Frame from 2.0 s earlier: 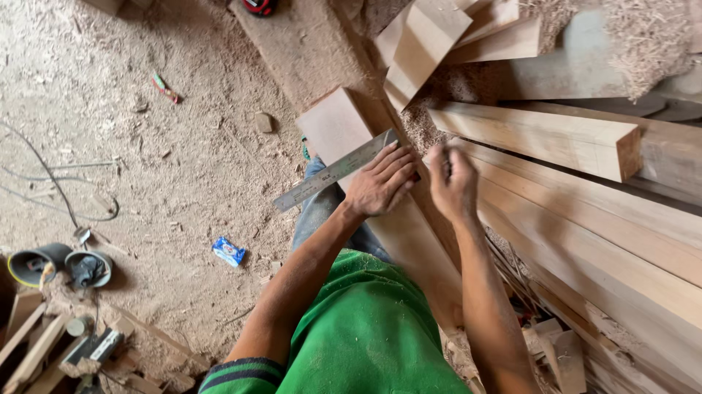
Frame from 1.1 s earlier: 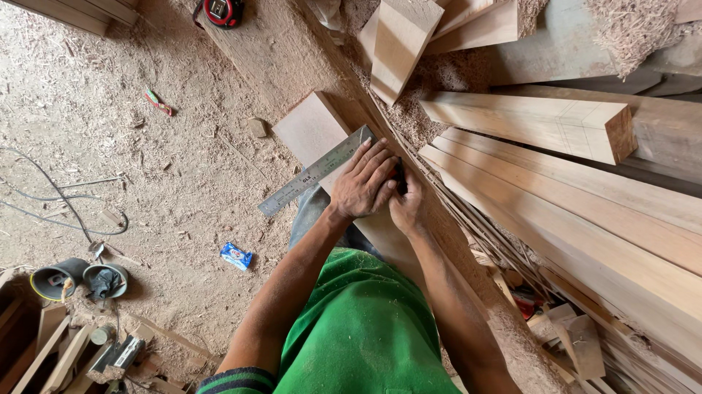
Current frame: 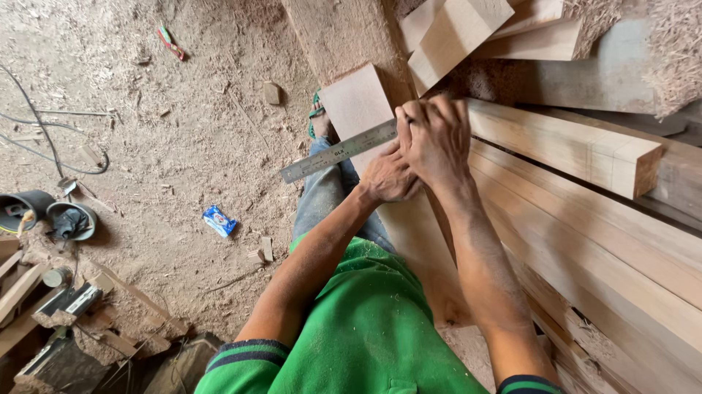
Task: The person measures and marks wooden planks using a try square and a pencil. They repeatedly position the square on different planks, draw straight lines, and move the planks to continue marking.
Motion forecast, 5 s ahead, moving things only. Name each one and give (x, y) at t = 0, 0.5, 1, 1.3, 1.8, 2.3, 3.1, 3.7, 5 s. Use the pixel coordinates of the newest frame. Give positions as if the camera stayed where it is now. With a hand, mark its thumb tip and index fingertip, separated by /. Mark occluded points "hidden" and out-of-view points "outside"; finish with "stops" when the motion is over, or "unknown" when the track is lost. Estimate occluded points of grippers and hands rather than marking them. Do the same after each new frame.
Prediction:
metal try square with orange handle: (353, 146) (363, 138) (371, 144) (375, 143) (381, 131) (371, 130) (341, 146) (373, 132) (406, 263)
black pencil: (412, 119) (496, 137) (442, 164) (436, 163) (432, 158) (428, 161) (367, 114) (315, 146) (365, 288)
left hand: (433, 147)/(435, 131) (433, 165)/(436, 142) (435, 176)/(445, 150) (431, 175)/(442, 150) (435, 163)/(443, 142) (431, 160)/(436, 140) (427, 154)/(435, 138) (426, 165)/(438, 150) (427, 259)/(435, 238)
right hand: (395, 117)/(403, 117) (475, 135)/(460, 139) (426, 167)/(437, 145) (420, 169)/(430, 150) (420, 161)/(438, 139) (419, 162)/(433, 137) (362, 114)/(359, 116) (305, 146)/(307, 153) (366, 274)/(367, 281)

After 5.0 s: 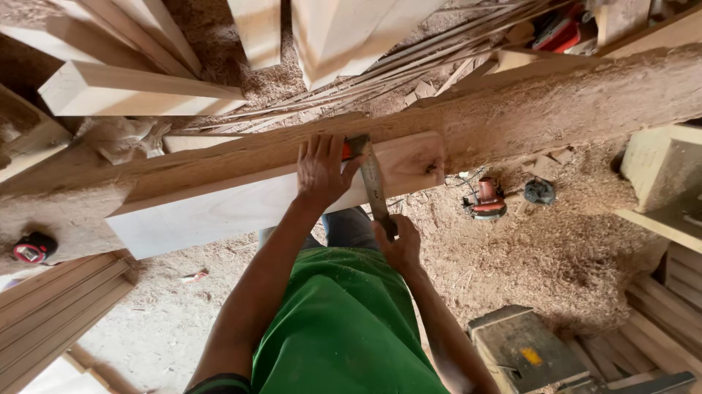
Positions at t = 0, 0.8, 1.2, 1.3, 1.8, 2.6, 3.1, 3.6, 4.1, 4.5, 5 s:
metal try square with orange handle: (371, 177) (382, 171) (381, 170) (381, 170) (380, 168) (381, 170) (381, 167) (384, 167) (387, 169) (396, 167) (401, 167)
black pencil: (393, 228) (465, 186) (452, 186) (451, 185) (431, 172) (429, 113) (434, 157) (416, 189) (444, 120) (465, 166) (456, 164)
left hand: (363, 157)/(341, 141) (371, 152)/(356, 127) (371, 154)/(358, 126) (370, 153)/(358, 126) (370, 150)/(359, 122) (367, 148)/(358, 123) (367, 150)/(361, 122) (369, 149)/(363, 123) (371, 147)/(364, 122) (383, 142)/(376, 118) (387, 141)/(378, 119)
right hand: (374, 223)/(388, 221) (459, 180)/(446, 181) (458, 180)/(438, 180) (455, 178)/(437, 176) (427, 163)/(417, 159) (423, 114)/(413, 103) (427, 150)/(418, 144) (409, 185)/(405, 176) (439, 120)/(428, 106) (460, 155)/(451, 144) (451, 156)/(442, 147)

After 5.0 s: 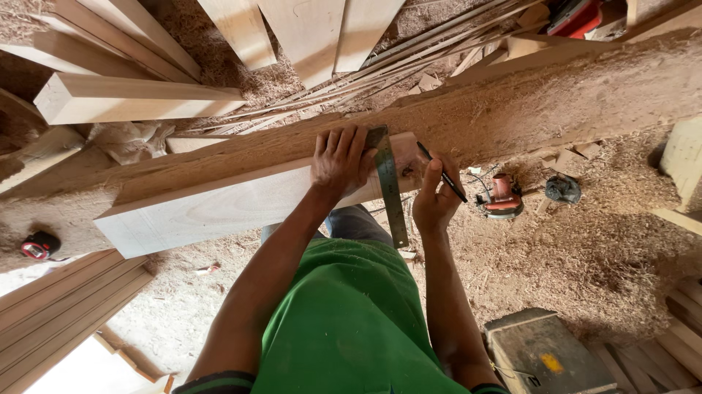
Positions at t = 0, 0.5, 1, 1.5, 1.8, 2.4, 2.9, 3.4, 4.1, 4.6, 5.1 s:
metal try square with orange handle: (388, 175) (388, 174) (391, 175) (390, 179) (393, 178) (268, 222) (253, 233) (290, 226) (496, 149) (491, 129) (480, 110)
black pencil: (442, 172) (434, 167) (415, 179) (413, 129) (435, 153) (313, 231) (259, 241) (314, 227) (486, 173) (482, 152) (479, 130)
wooden plank with dark knot: (268, 196) (268, 196) (268, 196) (268, 196) (268, 196) (268, 196) (268, 196) (268, 196) (247, 179) (241, 189) (237, 198)
left hand: (373, 149)/(363, 128) (377, 149)/(366, 126) (378, 149)/(365, 126) (376, 147)/(365, 126) (378, 149)/(368, 125) (249, 226)/(232, 209) (245, 243)/(227, 224) (228, 237)/(233, 231) (293, 185)/(289, 139) (282, 190)/(276, 135) (281, 209)/(273, 144)
right hand: (436, 164)/(428, 155) (428, 158)/(420, 147) (405, 173)/(401, 166) (405, 124)/(400, 114) (426, 139)/(408, 150) (313, 233)/(312, 222) (267, 257)/(261, 231) (318, 236)/(317, 216) (468, 168)/(468, 174) (470, 150)/(474, 153) (464, 139)/(484, 134)

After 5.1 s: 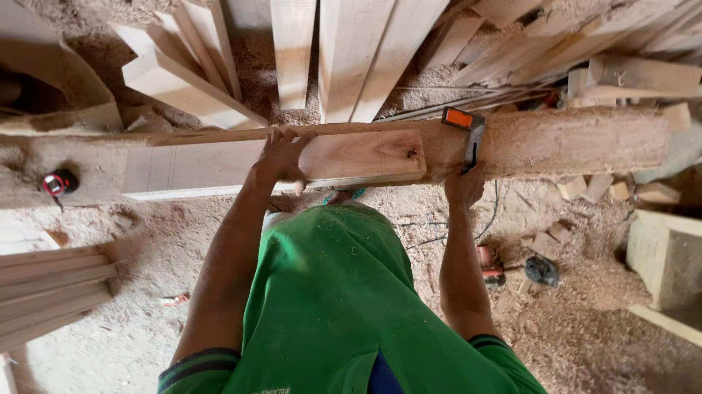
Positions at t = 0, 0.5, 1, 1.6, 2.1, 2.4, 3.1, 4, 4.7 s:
metal try square with orange handle: (474, 142) (476, 142) (477, 139) (476, 138) (474, 136) (471, 134) (455, 127) (467, 134) (463, 125)
black pencil: (473, 158) (473, 158) (473, 154) (473, 153) (471, 151) (470, 148) (452, 143) (465, 150) (460, 142)
wooden plank with dark knot: (279, 164) (285, 160) (284, 159) (287, 166) (307, 111) outside (270, 23) (226, 30) (272, 45)
left hand: (308, 188)/(315, 134) (306, 185)/(317, 132) (305, 186)/(318, 131) (307, 192)/(317, 134) (295, 136)/(300, 65) (256, 51)/outside (264, 10)/outside (177, 18)/outside (259, 58)/(255, 22)
right hand: (461, 163)/(476, 162) (461, 162)/(476, 162) (461, 161)/(475, 162) (462, 158)/(473, 159) (461, 154)/(470, 158) (457, 155)/(470, 156) (444, 150)/(457, 151) (451, 164)/(465, 163) (450, 151)/(465, 149)

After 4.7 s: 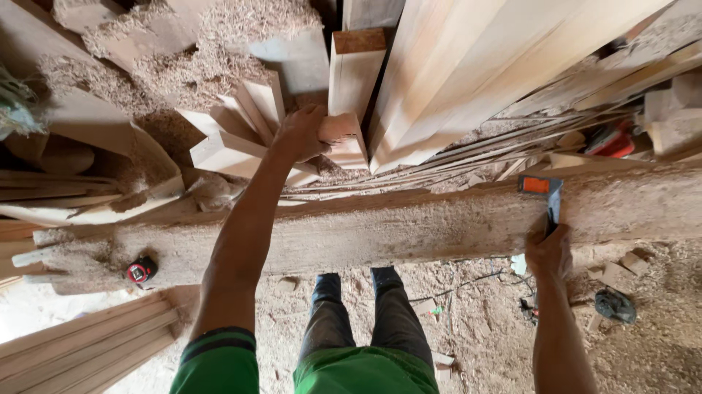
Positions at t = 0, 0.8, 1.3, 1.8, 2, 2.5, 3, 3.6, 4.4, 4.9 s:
metal try square with orange handle: (554, 201) (553, 211) (557, 222) (560, 200) (562, 192) (558, 180) (566, 182) (550, 208) (603, 179) (603, 179)
black pencil: (550, 221) (550, 229) (552, 239) (557, 219) (562, 210) (562, 200) (573, 202) (567, 231) (415, 163) (259, 116)
wooden plank with dark knot: (344, 140) (352, 111) stops
pale wooden plank: (244, 159) (258, 161) (271, 194) (299, 239) (288, 218) (313, 204) (330, 243) (341, 231) (366, 224) (366, 216)
left hand: (330, 152)/(326, 116) (230, 175)/(206, 137) (268, 208)/(257, 193) (341, 336)/(328, 320) (332, 272)/(316, 262) (356, 297)/(323, 292) (309, 263)/(299, 235) (369, 238)/(368, 205) (279, 199)/(239, 209) (280, 202)/(257, 206)
right hand: (537, 231)/(556, 229) (539, 234)/(557, 235) (541, 245)/(557, 249) (544, 229)/(567, 227) (554, 224)/(575, 217) (550, 219)/(573, 208) (555, 216)/(575, 208) (560, 237)/(573, 228) (408, 169)/(407, 165) (265, 120)/(266, 109)

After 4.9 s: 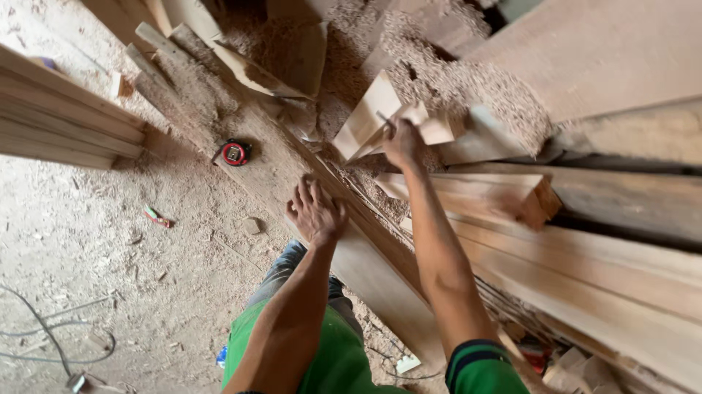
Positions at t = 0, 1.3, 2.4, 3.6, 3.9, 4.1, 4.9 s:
black pencil: (387, 121) (411, 193) outside (423, 114) (418, 102) (422, 121) (521, 283)
pale wooden plank: (373, 274) (377, 275) (367, 321) hidden hidden hidden hidden
tan wooden plank: (365, 118) (371, 173) (393, 322) (374, 273) (379, 268) (377, 266) (386, 283)
pale plank with pink streak: (408, 118) (408, 118) (408, 118) (383, 113) (383, 113) (389, 126) (419, 212)
left hand: (337, 202)/(314, 181) (341, 203)/(316, 181) (289, 244)/(291, 238) (333, 192)/(321, 180) (332, 193)/(316, 173) (334, 190)/(317, 171) (340, 186)/(316, 155)
right hand: (389, 132)/(396, 122) (381, 198)/(401, 184) outside (418, 120)/(424, 124) (405, 114)/(430, 90) (407, 138)/(432, 115) (474, 261)/(499, 263)

